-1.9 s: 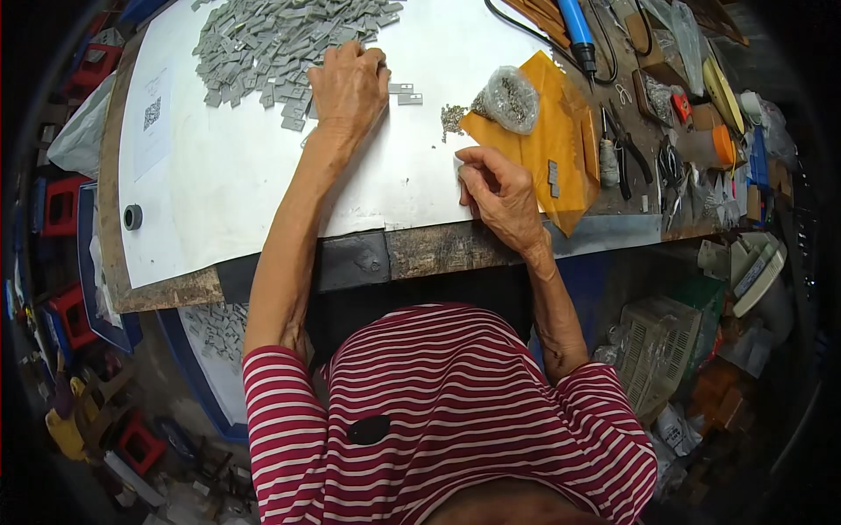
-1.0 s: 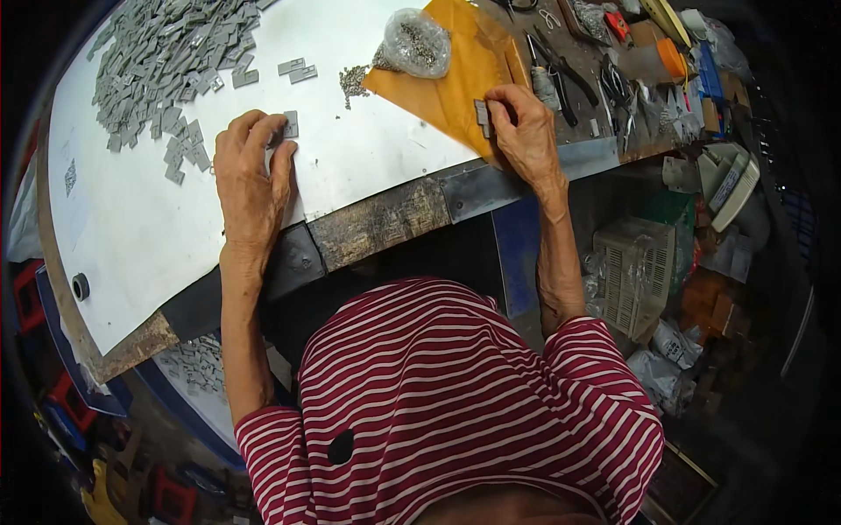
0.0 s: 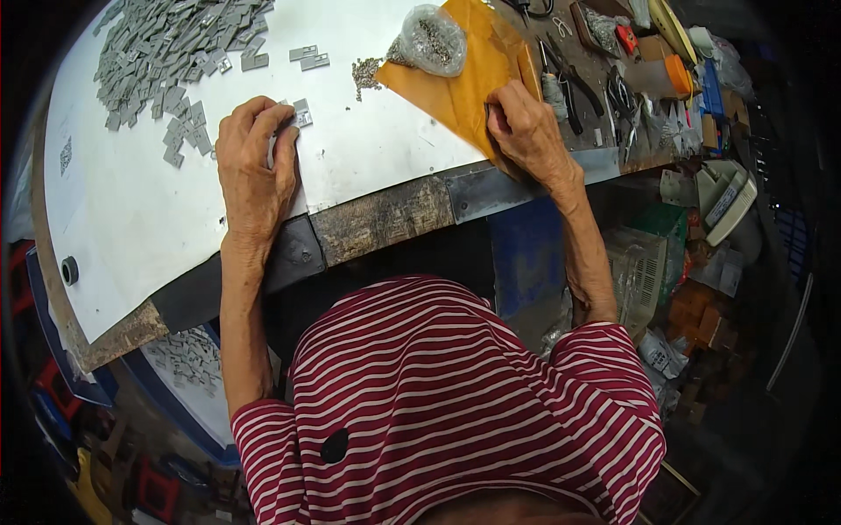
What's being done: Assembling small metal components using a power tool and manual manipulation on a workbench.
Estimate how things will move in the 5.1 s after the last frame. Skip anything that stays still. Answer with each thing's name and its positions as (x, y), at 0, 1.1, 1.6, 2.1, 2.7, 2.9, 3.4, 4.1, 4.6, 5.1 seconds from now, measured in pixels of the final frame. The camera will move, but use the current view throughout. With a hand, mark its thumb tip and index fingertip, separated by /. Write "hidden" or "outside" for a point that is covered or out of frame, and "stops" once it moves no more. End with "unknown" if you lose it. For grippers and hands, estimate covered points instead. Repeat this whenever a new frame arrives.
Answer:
small gray rectangular plate: (302, 113) (302, 113) (302, 113) (302, 113) (289, 113) (284, 112) (324, 99) (327, 104) (329, 101) (342, 110)
small gray rectangular plate: hidden (283, 109) (255, 128) stops
small gray rectangular plate: hidden hidden (272, 123) hidden hidden hidden (243, 139) stops
left hand: (289, 129)/(289, 113) (286, 129)/(288, 112) (258, 137)/(262, 116) (296, 127)/(294, 105) (275, 124)/(281, 101) (278, 118)/(282, 101) (321, 97)/(328, 88) (336, 113)/(331, 93) (339, 107)/(335, 89) (342, 116)/(353, 98)
right hand: (495, 108)/(496, 100) (454, 101)/(452, 109) (385, 107)/(394, 123) (348, 112)/(348, 119) (348, 107)/(349, 117) (348, 107)/(350, 119) (349, 108)/(349, 117) (349, 105)/(352, 116) (358, 99)/(362, 106) (365, 96)/(369, 104)

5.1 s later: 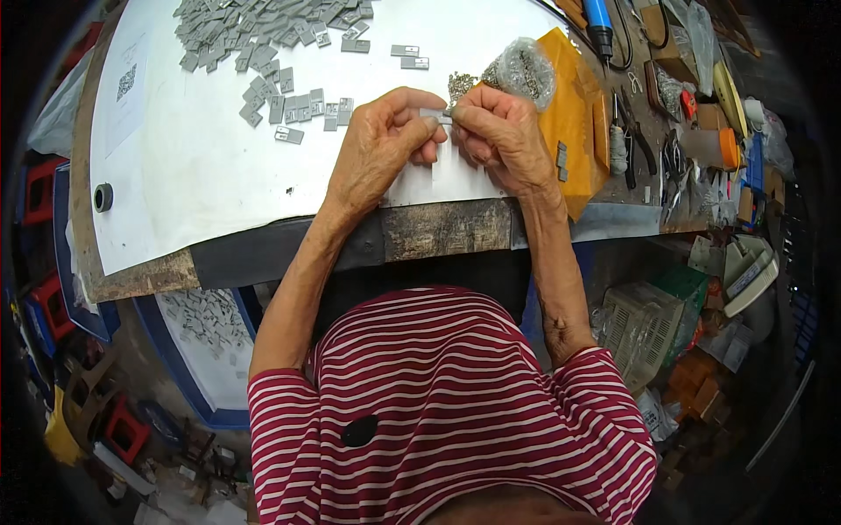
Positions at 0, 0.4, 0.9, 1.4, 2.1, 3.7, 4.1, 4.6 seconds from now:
small gray rectangular plate: (435, 117) (436, 125) (432, 124) (437, 124) (424, 112) (414, 84) stops
small gray rectangular plate: (346, 110) (346, 110) (346, 110) (346, 110) hidden (346, 110) (361, 108) (426, 144)
left hand: (435, 123)/(445, 107) (436, 134)/(444, 121) (435, 130)/(438, 118) (434, 125)/(438, 116) (417, 123)/(417, 105) (343, 114)/(346, 96) (357, 117)/(360, 98) (419, 141)/(415, 128)
right hand: (459, 109)/(459, 118) (457, 122)/(464, 131) (452, 123)/(450, 130) (454, 117)/(449, 124) (453, 103)/(442, 111) (511, 103)/(499, 97) (581, 134)/(572, 132) (571, 145)/(571, 138)

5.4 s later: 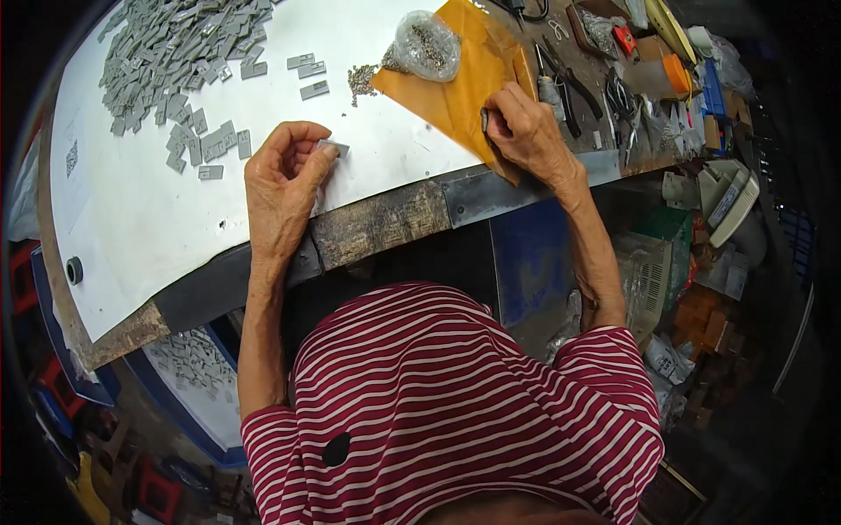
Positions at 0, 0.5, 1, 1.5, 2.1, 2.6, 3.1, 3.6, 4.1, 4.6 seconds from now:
small gray rectangular plate: (334, 150) (332, 145) (325, 136) (324, 134) (322, 142) (332, 148) (336, 153) (331, 158) (334, 154) (326, 142)
right hand: (495, 113)/(497, 106) (483, 103)/(481, 108) (376, 113)/(371, 124) (363, 114)/(357, 113) (350, 136)/(344, 132) (350, 142)/(347, 133) (350, 150)/(349, 142) (347, 152)/(345, 147) (350, 142)/(352, 141) (353, 122)/(344, 127)

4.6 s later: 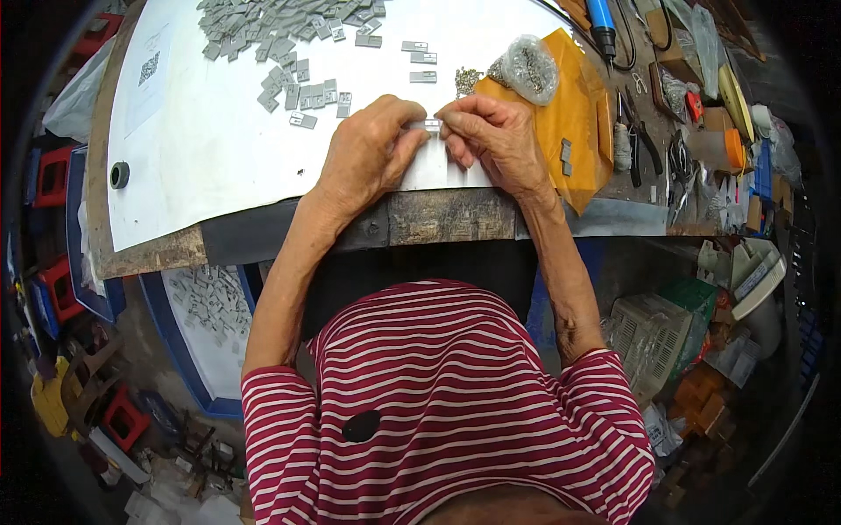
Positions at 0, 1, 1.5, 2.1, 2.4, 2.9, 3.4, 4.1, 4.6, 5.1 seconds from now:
small gray rectangular plate: (426, 126) (422, 98) (425, 97) (431, 77) (430, 57) stops
small gray rectangular plate: (368, 41) (368, 41) (368, 41) (368, 41) (368, 41) (373, 51) (377, 61) (435, 125) (436, 129) (448, 133)
left hand: (421, 137)/(421, 117) (417, 107)/(414, 93) (415, 105)/(415, 92) (424, 82)/(422, 72) (426, 61)/(423, 54) (366, 50)/(375, 38) (364, 58)/(367, 51) (424, 130)/(427, 117) (427, 133)/(429, 118) (435, 134)/(440, 126)
right hand: (453, 116)/(442, 118) (474, 113)/(463, 107) (468, 115)/(459, 113) (469, 116)/(462, 111) (468, 118)/(458, 113) (467, 123)/(460, 120) (575, 133)/(571, 129) (569, 146)/(571, 138) (568, 144)/(572, 139) (581, 133)/(578, 141)

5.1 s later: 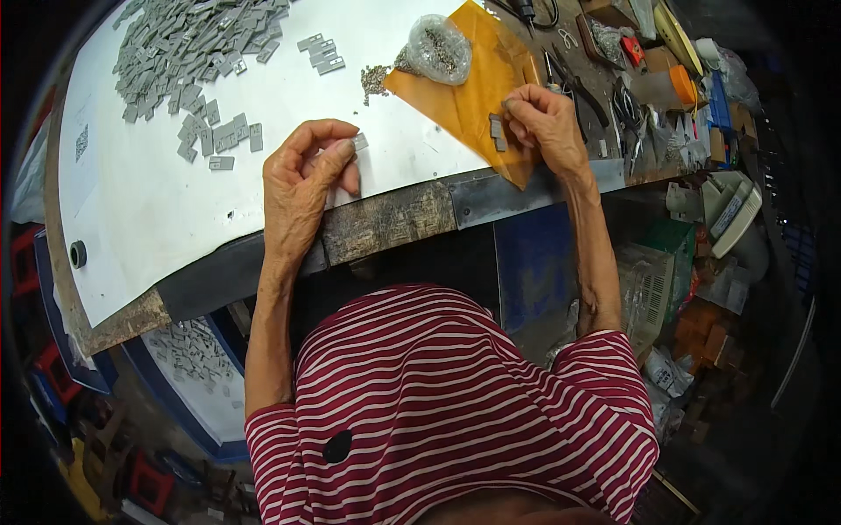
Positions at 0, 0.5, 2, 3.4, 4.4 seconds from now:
small gray rectangular plate: (355, 143) (345, 146) (348, 154) (353, 145) (319, 100)
left hand: (348, 145)/(354, 134) (352, 153)/(354, 134) (354, 159)/(358, 140) (358, 154)/(351, 135) (325, 104)/(317, 92)
right hand: (510, 104)/(508, 112) (405, 112)/(396, 115) (369, 146)/(368, 138) (375, 130)/(368, 130) (381, 108)/(374, 113)

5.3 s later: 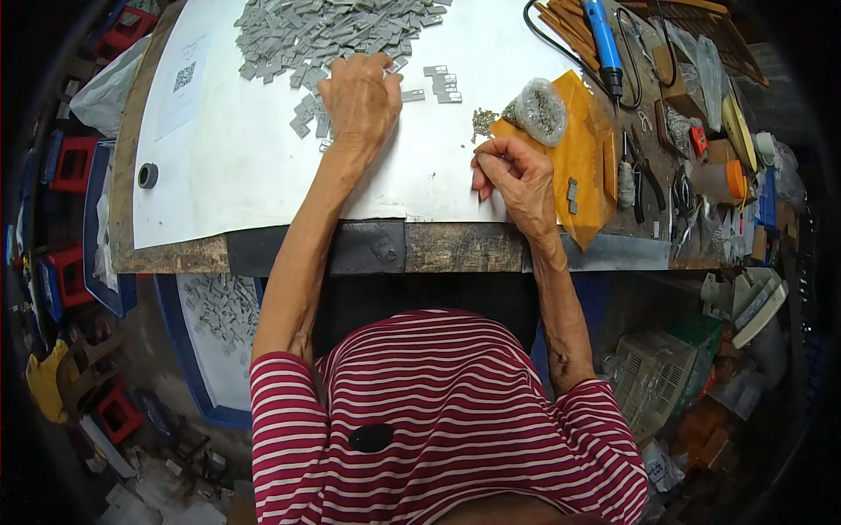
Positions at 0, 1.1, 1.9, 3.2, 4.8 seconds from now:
small gray rectangular plate: hidden (396, 85) (452, 165) (469, 185) (459, 169)
left hand: (398, 80)/(388, 69) (388, 91)/(387, 84) (440, 170)/(464, 141) (462, 185)/(484, 167) (452, 166)/(457, 153)
right hand: (482, 157)/(477, 157) (583, 174)/(580, 173) (577, 185)/(578, 178) (579, 185)/(583, 179) (479, 162)/(470, 163)

